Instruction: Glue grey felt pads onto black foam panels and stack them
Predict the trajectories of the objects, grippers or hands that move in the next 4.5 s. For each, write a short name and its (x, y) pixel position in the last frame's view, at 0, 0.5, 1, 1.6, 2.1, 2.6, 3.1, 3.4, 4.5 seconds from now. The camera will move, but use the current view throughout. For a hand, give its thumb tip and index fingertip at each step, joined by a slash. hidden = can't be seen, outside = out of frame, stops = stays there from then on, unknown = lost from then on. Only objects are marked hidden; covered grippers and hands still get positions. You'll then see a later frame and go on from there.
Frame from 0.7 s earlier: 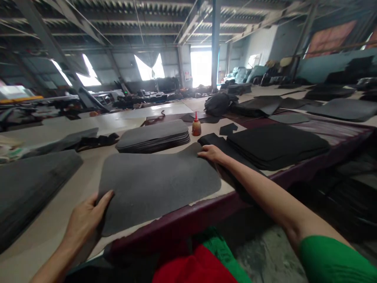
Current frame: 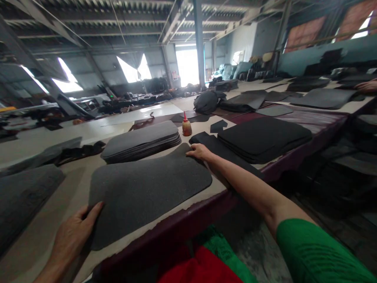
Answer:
grey felt pad: (147, 191) (150, 191) (154, 189) (144, 198) (145, 200) (143, 200) (139, 202) stops
left hand: (102, 203)/(100, 211) (108, 201)/(101, 212) (109, 202)/(103, 213) (103, 204)/(103, 215) (106, 206)/(101, 217) (102, 207)/(102, 218) (93, 237)/(88, 245) (92, 236)/(86, 250) (94, 246)/(85, 256)
right hand: (186, 154)/(190, 154) (188, 156)/(190, 154) (188, 157)/(192, 150) (200, 173)/(202, 172) (200, 174)/(203, 174) stops

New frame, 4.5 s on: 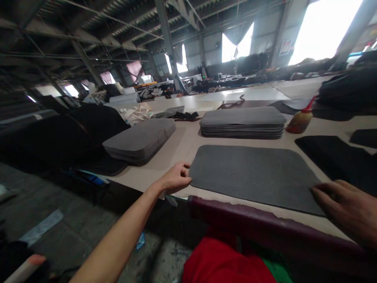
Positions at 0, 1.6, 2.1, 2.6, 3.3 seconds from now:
grey felt pad: (252, 175) (258, 162) stops
left hand: (190, 180)/(185, 182) (232, 177)/(228, 162) (211, 163)/(205, 152) (221, 159)/(213, 149) (219, 159)/(210, 148)

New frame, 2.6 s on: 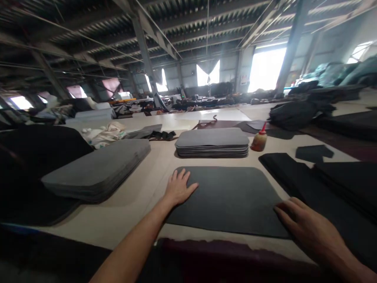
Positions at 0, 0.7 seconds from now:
right hand: (274, 207)/(273, 208) (234, 184)/(238, 173)

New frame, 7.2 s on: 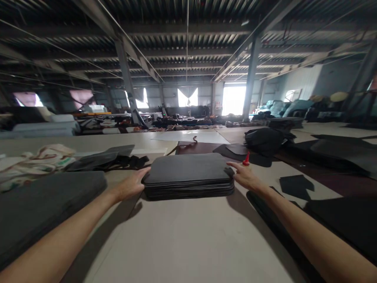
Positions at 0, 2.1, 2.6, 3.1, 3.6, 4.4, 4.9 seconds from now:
black foam panel: (350, 224) (350, 224) outside (292, 217) (176, 265) (191, 265) (197, 266)
right hand: (235, 176)/(225, 164) outside outside outside outside outside outside

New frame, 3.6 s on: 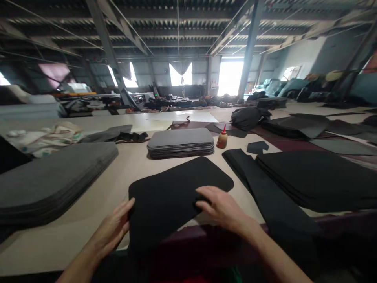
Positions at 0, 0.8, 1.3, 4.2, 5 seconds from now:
black foam panel: (174, 197) (183, 196) (187, 194) (182, 195) (182, 195)
glue bottle with red nozzle: (222, 139) (222, 139) (222, 139) hidden (153, 199)
left hand: (137, 203)/(141, 196) (141, 197)/(135, 187) (138, 195)/(134, 188) (193, 221)/(188, 202) (195, 220)/(187, 203)
right hand: (199, 205)/(196, 193) (222, 214)/(223, 201) (223, 212)/(224, 201) unknown

